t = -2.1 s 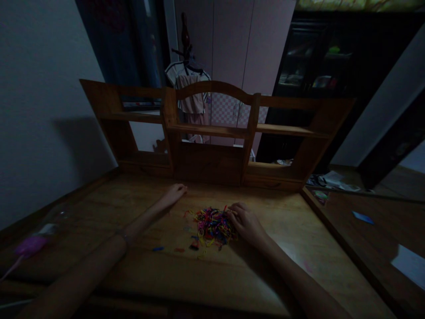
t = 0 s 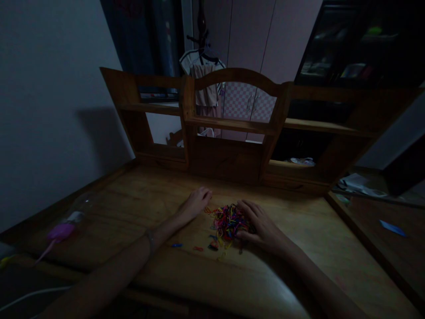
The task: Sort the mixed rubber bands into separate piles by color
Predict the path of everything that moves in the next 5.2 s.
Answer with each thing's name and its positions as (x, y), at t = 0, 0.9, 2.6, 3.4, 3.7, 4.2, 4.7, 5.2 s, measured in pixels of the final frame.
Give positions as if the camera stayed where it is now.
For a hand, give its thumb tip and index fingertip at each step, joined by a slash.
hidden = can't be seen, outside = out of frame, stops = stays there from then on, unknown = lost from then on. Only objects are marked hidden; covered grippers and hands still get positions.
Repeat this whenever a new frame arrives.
pile of colorful rubber bands: (229, 222) (231, 226) (240, 238) stops
clear bottle with pink cap: (72, 219) (72, 219) (72, 219) (158, 193) (187, 184) (245, 204) (269, 188) (273, 189)
left hand: (213, 192)/(213, 199) (231, 211)/(241, 210) (228, 257)/(234, 244) unknown
right hand: (240, 235)/(239, 203) (239, 232)/(238, 205) (261, 209)/(256, 215) (258, 211)/(255, 218) (257, 212)/(254, 202) (255, 213)/(252, 198) (277, 191)/(268, 197) (281, 191)/(272, 195)

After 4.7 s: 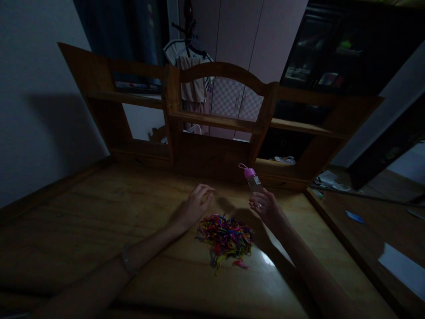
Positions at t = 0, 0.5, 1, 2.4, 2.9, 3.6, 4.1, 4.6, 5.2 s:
pile of colorful rubber bands: (226, 236) (226, 236) (226, 236) (226, 236) (226, 236) (224, 233) (215, 228) (222, 228) (224, 231)
clear bottle with pink cap: (256, 186) (260, 188) (244, 194) (255, 201) (254, 201) (258, 208) stops
left hand: (211, 194)/(217, 192) (217, 204)/(221, 203) (230, 218)/(234, 214) (226, 214)/(228, 214) (226, 213)/(228, 214) (225, 214)/(224, 217) (218, 200)/(220, 207) (222, 203)/(221, 214) (222, 203)/(223, 211)
right hand: (263, 189)/(254, 195) (267, 189)/(258, 193) (251, 201)/(244, 203) (254, 205)/(254, 199) (252, 204)/(256, 189) (225, 246)/(225, 213) (220, 243)/(218, 228) (227, 218)/(227, 215) (229, 229)/(224, 209)

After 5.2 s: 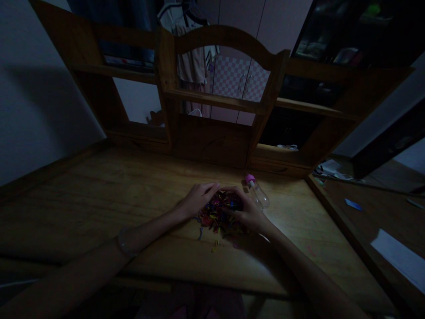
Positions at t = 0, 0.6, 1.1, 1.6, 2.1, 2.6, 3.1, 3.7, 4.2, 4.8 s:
pile of colorful rubber bands: (222, 213) (225, 218) (221, 216) (221, 218) (217, 217) (221, 219) (223, 219) (226, 222) stops
left hand: (220, 186)/(221, 194) (228, 202)/(230, 199) (223, 190)/(224, 195) (222, 189)/(223, 195) (222, 189)/(223, 195) (222, 189)/(223, 195) (221, 190)/(223, 195) (227, 200)/(228, 201) (226, 208)/(231, 203) (225, 203)/(228, 201)
right hand: (226, 210)/(222, 191) (238, 232)/(228, 204) (233, 217)/(231, 209) (234, 215)/(218, 201) (222, 229)/(218, 211) (233, 205)/(226, 199) (241, 227)/(229, 208) (238, 222)/(231, 213) (242, 210)/(230, 202) (238, 208)/(232, 201)

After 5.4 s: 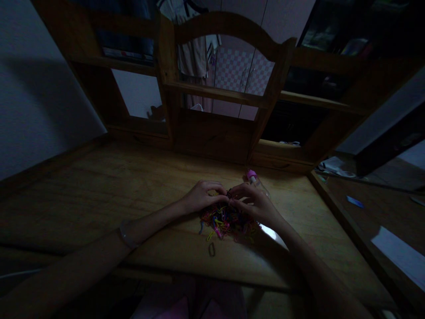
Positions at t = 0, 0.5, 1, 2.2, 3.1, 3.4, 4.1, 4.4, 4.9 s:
right hand: (233, 203)/(231, 196) (234, 200)/(233, 199) (237, 196)/(235, 196) (233, 201)/(228, 200) (233, 204)/(230, 205) (228, 208)/(226, 210) (229, 208)/(227, 209) (231, 209)/(228, 210) (235, 212)/(225, 205)

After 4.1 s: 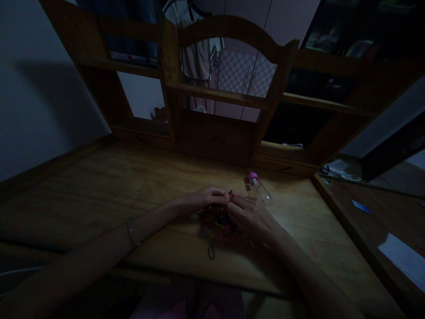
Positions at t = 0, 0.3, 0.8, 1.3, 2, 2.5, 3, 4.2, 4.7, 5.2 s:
left hand: (230, 202)/(226, 207) (229, 204)/(226, 207) (226, 201)/(227, 202) (228, 196)/(228, 201) (228, 190)/(220, 196) (227, 193)/(216, 196) (226, 193)/(223, 198) unknown
right hand: (230, 210)/(227, 211) (231, 211)/(228, 212) (235, 214)/(225, 207) (233, 210)/(232, 210) (235, 207)/(236, 210) (231, 211)/(229, 211) (231, 209)/(223, 199) (240, 201)/(231, 188) (240, 199)/(232, 189) (237, 198)/(229, 190)

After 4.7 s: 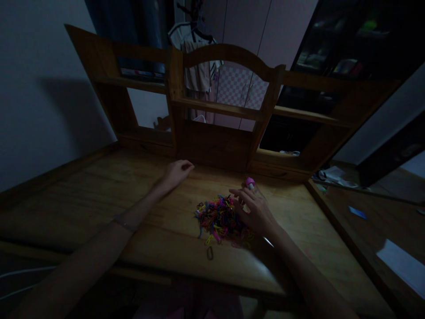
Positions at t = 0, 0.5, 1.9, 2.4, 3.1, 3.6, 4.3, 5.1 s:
pile of colorful rubber bands: (222, 219) (222, 219) (222, 219) (222, 219) (222, 219) (222, 219) (222, 219) (231, 221)
blue-green rubber band: hidden hidden (221, 201) (213, 178) (212, 185) (200, 181) stops
left hand: (194, 169)/(194, 169) (217, 197)/(219, 194) (220, 202)/(221, 199) (212, 182)/(214, 180) (213, 185)/(212, 184) (203, 178)/(202, 178) (161, 194)/(162, 192) (219, 206)/(224, 199)
right hand: (237, 202)/(230, 192) (234, 201)/(227, 194) (229, 201)/(225, 200) (236, 197)/(232, 196) (234, 197)/(232, 194) (238, 198)/(233, 194) (241, 197)/(235, 194) (241, 195)/(237, 193)

